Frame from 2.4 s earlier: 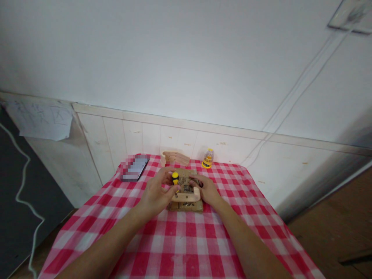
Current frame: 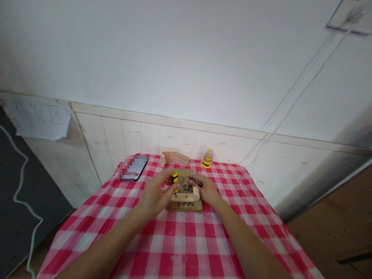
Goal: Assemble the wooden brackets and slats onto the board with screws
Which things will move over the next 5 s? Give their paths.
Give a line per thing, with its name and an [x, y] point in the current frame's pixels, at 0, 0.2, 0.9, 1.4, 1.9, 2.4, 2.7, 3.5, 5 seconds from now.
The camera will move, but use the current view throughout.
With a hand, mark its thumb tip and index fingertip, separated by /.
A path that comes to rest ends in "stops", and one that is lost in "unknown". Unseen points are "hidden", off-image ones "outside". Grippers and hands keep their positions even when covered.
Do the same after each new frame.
yellow and black stubby screwdriver: [175, 180] [176, 180] [183, 184] [184, 183] [188, 181] [192, 182] stops
curved wooden bracket: [185, 197] [186, 197] [187, 198] [187, 197] [187, 197] [178, 196] stops
left hand: [176, 183]/[177, 173] [176, 183]/[177, 172] [184, 187]/[183, 178] [183, 186]/[183, 176] [183, 186]/[190, 171] [169, 202]/[175, 184] [172, 203]/[173, 193] stops
right hand: [189, 180]/[186, 177] [189, 180]/[187, 176] [189, 180]/[186, 177] [189, 181]/[187, 177] [190, 178]/[186, 168] [190, 181]/[189, 168] [190, 182]/[188, 170] [191, 185]/[189, 172] [194, 185]/[192, 172]

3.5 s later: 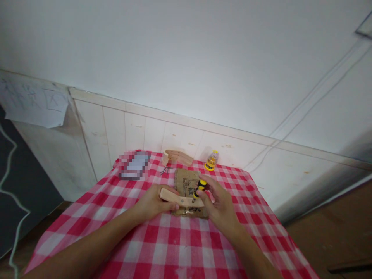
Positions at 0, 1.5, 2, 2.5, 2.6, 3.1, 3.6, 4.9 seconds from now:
right hand: [198, 189]/[197, 175] [201, 190]/[200, 176] [198, 190]/[200, 176] [202, 189]/[202, 175] [201, 189]/[202, 175] [199, 188]/[204, 178] [198, 188]/[200, 175] [192, 191]/[197, 177]

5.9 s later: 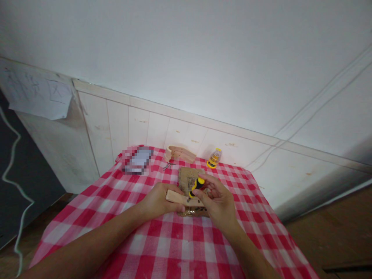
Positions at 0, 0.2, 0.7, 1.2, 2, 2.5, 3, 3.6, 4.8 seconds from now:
yellow and black stubby screwdriver: [197, 186] [198, 186] [202, 190] [207, 184] [208, 188] [207, 186] [209, 187] [206, 187] [206, 187]
right hand: [195, 189]/[197, 175] [194, 189]/[200, 176] [197, 191]/[200, 183] [204, 184]/[210, 171] [205, 187]/[206, 171] [203, 187]/[207, 174] [202, 187]/[210, 179] [207, 188]/[206, 175] [205, 187]/[206, 174]

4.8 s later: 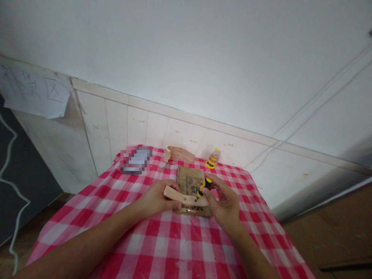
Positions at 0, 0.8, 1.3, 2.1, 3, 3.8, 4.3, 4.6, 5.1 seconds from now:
yellow and black stubby screwdriver: [204, 187] [197, 189] [198, 189] [194, 193] [196, 190] [207, 189] [206, 192] [206, 191] [236, 185]
left hand: [181, 207]/[178, 195] [183, 212]/[181, 199] [182, 212]/[180, 200] [182, 213]/[181, 200] [183, 212]/[180, 199] [181, 210]/[180, 199] [180, 208]/[178, 198] [180, 207]/[178, 197] [180, 204]/[177, 186]
right hand: [203, 187]/[205, 174] [197, 191]/[196, 177] [198, 190]/[196, 176] [195, 193]/[188, 182] [192, 195]/[194, 183] [204, 189]/[204, 175] [204, 194]/[204, 182] [202, 193]/[203, 181] [229, 178]/[226, 168]

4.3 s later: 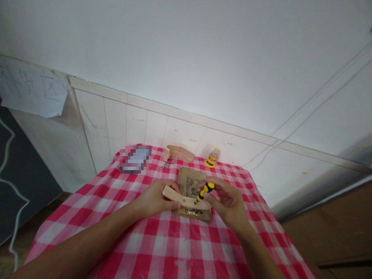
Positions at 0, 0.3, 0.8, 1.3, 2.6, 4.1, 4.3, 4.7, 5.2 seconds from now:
yellow and black stubby screwdriver: [205, 191] [205, 190] [236, 183] [212, 201] [213, 203] [192, 181] [191, 182] [188, 184] [188, 183]
left hand: [179, 207]/[177, 196] [179, 206]/[177, 196] [179, 203]/[176, 185] [179, 207]/[177, 189] [178, 208]/[182, 182] [179, 208]/[175, 197] stops
right hand: [203, 192]/[203, 180] [201, 191]/[202, 179] [228, 177]/[225, 167] [200, 200]/[198, 198] [201, 206]/[205, 207] [187, 178]/[185, 177] [185, 180]/[183, 177] [185, 183]/[180, 175] [183, 187]/[183, 185]

